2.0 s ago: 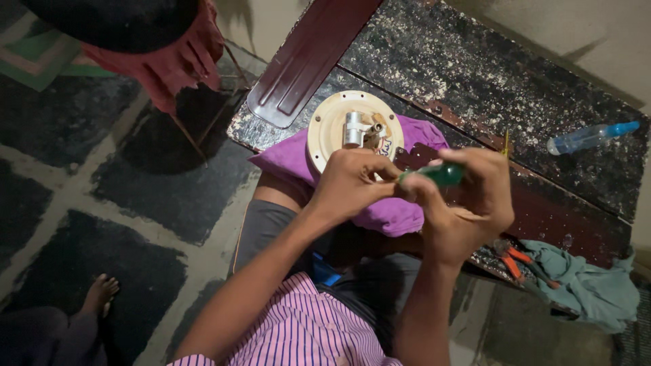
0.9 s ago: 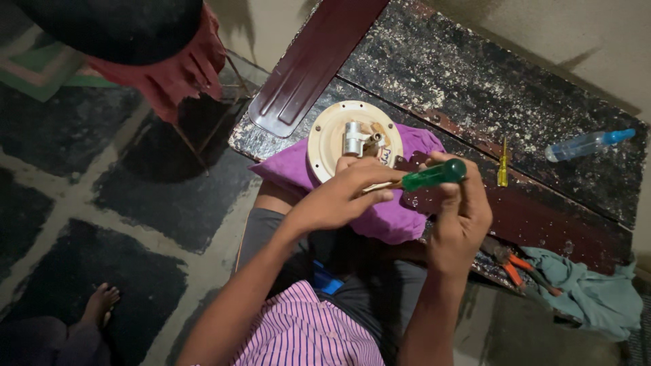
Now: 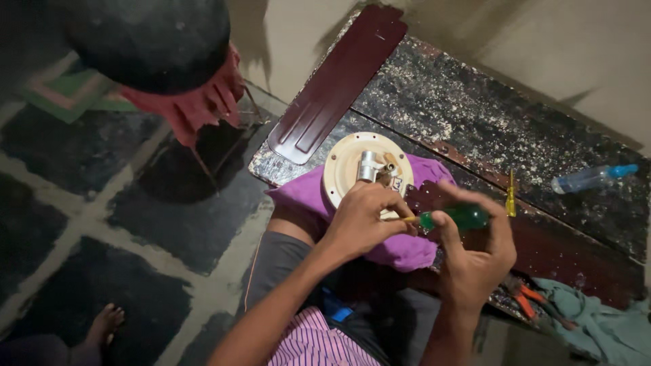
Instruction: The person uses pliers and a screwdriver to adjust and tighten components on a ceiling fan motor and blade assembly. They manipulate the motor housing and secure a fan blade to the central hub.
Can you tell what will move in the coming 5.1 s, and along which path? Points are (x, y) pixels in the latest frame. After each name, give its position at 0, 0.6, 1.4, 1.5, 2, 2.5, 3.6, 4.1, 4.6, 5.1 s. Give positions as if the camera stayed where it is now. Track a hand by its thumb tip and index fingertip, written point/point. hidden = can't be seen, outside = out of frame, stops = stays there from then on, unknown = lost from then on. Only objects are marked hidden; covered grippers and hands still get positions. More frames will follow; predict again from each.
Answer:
green-handled screwdriver: (435, 220) (443, 212) (446, 216) (448, 215) (442, 207) (441, 205) (495, 225) (468, 238) (463, 243) (460, 243)
left hand: (413, 229)/(409, 219) (400, 221)/(397, 208) (376, 218)/(387, 212) (377, 217)/(387, 211) (378, 219)/(380, 212) (385, 226)/(383, 209) (380, 223)/(384, 213) (368, 221)/(396, 198) (378, 217)/(382, 209) (387, 216)/(387, 206)
right hand: (439, 204)/(466, 183) (435, 201)/(462, 176) (425, 205)/(448, 180) (429, 204)/(459, 177) (434, 202)/(477, 171) (439, 203)/(465, 177) (549, 224)/(575, 208) (512, 235)/(527, 223) (505, 237)/(522, 225) (502, 234)/(517, 220)

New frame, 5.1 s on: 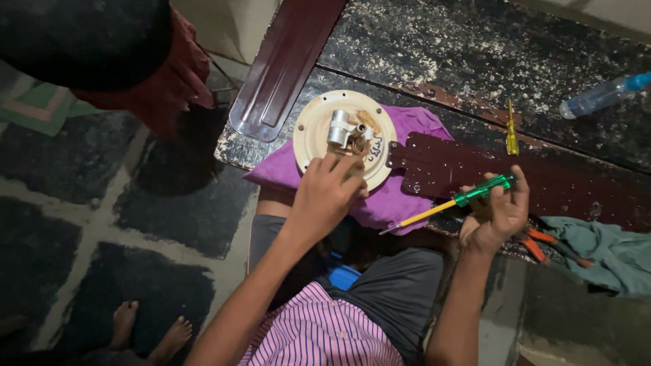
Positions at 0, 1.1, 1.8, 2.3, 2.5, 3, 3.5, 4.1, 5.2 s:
green-handled screwdriver: (454, 202) (453, 203) (452, 204) (457, 206) (467, 205) (471, 263) (470, 278) (431, 252) (329, 248)
maroon fan blade: (285, 59) (285, 59) (285, 59) (285, 59) (285, 59) (287, 36) (277, 50) (261, 85) (265, 264)
left hand: (362, 191)/(360, 181) (348, 204)/(350, 192) (324, 204)/(335, 186) (322, 199)/(325, 189) (276, 152)/(280, 152) (237, 81)/(227, 76) (210, 63)/(200, 67) (159, 150)/(163, 152) (194, 314)/(214, 311)
right hand: (498, 186)/(516, 167) (496, 185)/(511, 167) (495, 186)/(509, 167) (499, 188)/(512, 172) (518, 193)/(522, 177) (511, 232)/(494, 208) (507, 246)/(488, 225) (411, 243)/(410, 229) (300, 248)/(310, 242)

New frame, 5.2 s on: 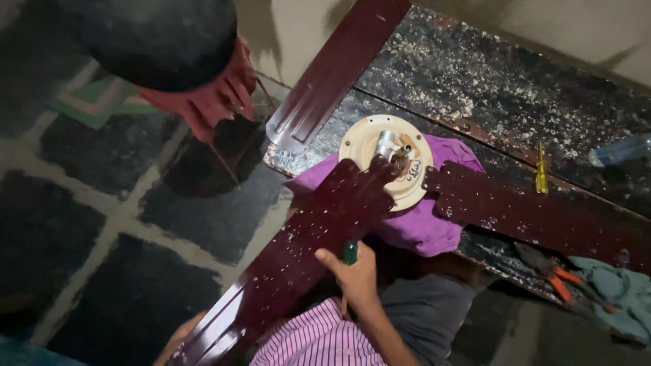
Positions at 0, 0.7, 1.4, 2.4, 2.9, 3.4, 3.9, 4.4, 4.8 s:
green-handled screwdriver: (349, 259) (333, 275) (329, 267) (331, 264) stops
maroon fan blade: (290, 264) (273, 285) (266, 271) (311, 260) (316, 260) (316, 262) (317, 260) (314, 259) (320, 259)
left hand: (205, 311)/(223, 312) (128, 305)/(131, 301) (365, 195)/(359, 188) (356, 194)/(359, 182) (354, 189)/(359, 178) (359, 191)/(361, 184) (353, 179)/(354, 173) (349, 191)/(359, 184) (355, 188)/(360, 183)
right hand: (321, 255)/(331, 251) (310, 262)/(322, 277) (310, 258)/(321, 276) (309, 258)/(327, 280) stops

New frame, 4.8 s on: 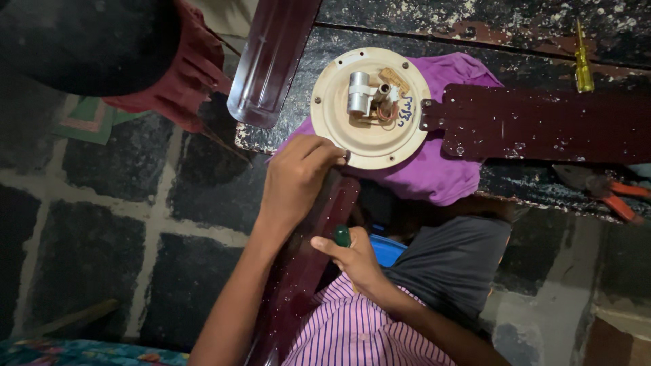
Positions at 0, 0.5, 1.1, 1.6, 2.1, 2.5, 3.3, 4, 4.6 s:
green-handled screwdriver: (343, 240) (343, 240) (344, 240) (345, 239) (344, 240) (346, 241) (349, 241) (349, 240) (366, 239)
maroon fan blade: (297, 266) (296, 266) (293, 268) (295, 269) (297, 271) (300, 276) (304, 267) (301, 259) (316, 247)
cream fan motor with attached blade: (370, 108) (370, 108) (370, 108) (370, 108) (370, 108) (370, 108) (370, 108) (366, 104) (398, 99)
left hand: (334, 161)/(338, 153) (339, 168)/(340, 162) (338, 164)/(337, 161) (350, 160)/(343, 152) (336, 160)/(340, 151) (342, 160)/(339, 154) (339, 155)/(339, 144) (321, 101)/(325, 99) (351, 95)/(358, 90)
right hand: (317, 242)/(343, 257) (317, 241)/(341, 255) (317, 242)/(339, 256) (318, 239)/(341, 254) (319, 240)/(341, 254) (322, 242)/(339, 255) (322, 239)/(342, 255) (322, 240)/(348, 257) (340, 230)/(349, 233)

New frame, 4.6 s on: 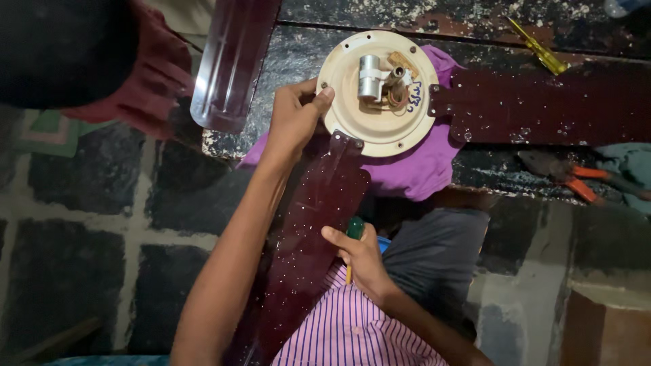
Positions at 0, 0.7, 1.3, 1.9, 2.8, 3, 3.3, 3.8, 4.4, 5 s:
green-handled screwdriver: (353, 238) (351, 244) (368, 256) (529, 233) (429, 133) (430, 133) (441, 141) (404, 135) (345, 142) (356, 147)
maroon fan blade: (302, 249) (304, 242) (291, 251) (287, 255) (290, 257) (289, 258) (291, 259) (290, 258) (287, 254) (291, 248)
left hand: (331, 91)/(338, 85) (294, 186)/(284, 195) (261, 230)/(258, 242) (262, 229)/(260, 245) (263, 232)/(266, 246) (263, 232)/(266, 248) (264, 233)/(266, 249) (263, 233)/(265, 249) (262, 234)/(265, 245) (263, 233)/(263, 243)
right hand: (326, 230)/(336, 233) (328, 228)/(340, 237) (364, 219)/(347, 229) outside/(558, 242) (542, 106)/(448, 142) (532, 115)/(439, 146) (564, 133)/(446, 147) (504, 122)/(403, 131) (340, 152)/(360, 86) (359, 147)/(388, 97)

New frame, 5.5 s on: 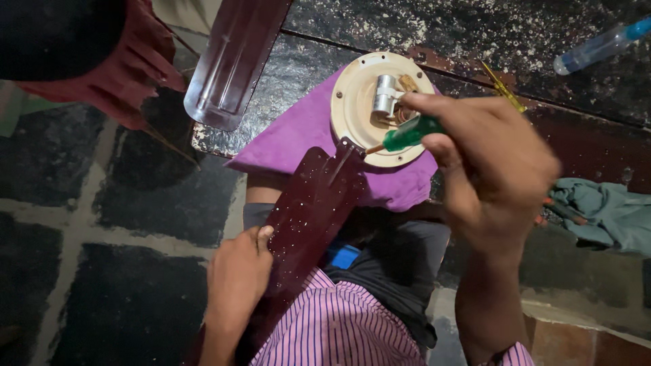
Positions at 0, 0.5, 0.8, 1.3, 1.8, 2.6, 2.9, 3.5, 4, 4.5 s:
green-handled screwdriver: (402, 138) (419, 133) (425, 127) (425, 141) (406, 145) (415, 155) (405, 148) (401, 140) (399, 139) (408, 151)
right hand: (418, 129)/(425, 98) (442, 126)/(443, 85) (459, 119)/(464, 74) (471, 131)/(450, 90) (397, 144)/(415, 106) (408, 118)/(461, 117) (415, 142)/(423, 117) (405, 121)/(436, 55) (400, 129)/(422, 84) (414, 138)/(453, 113)

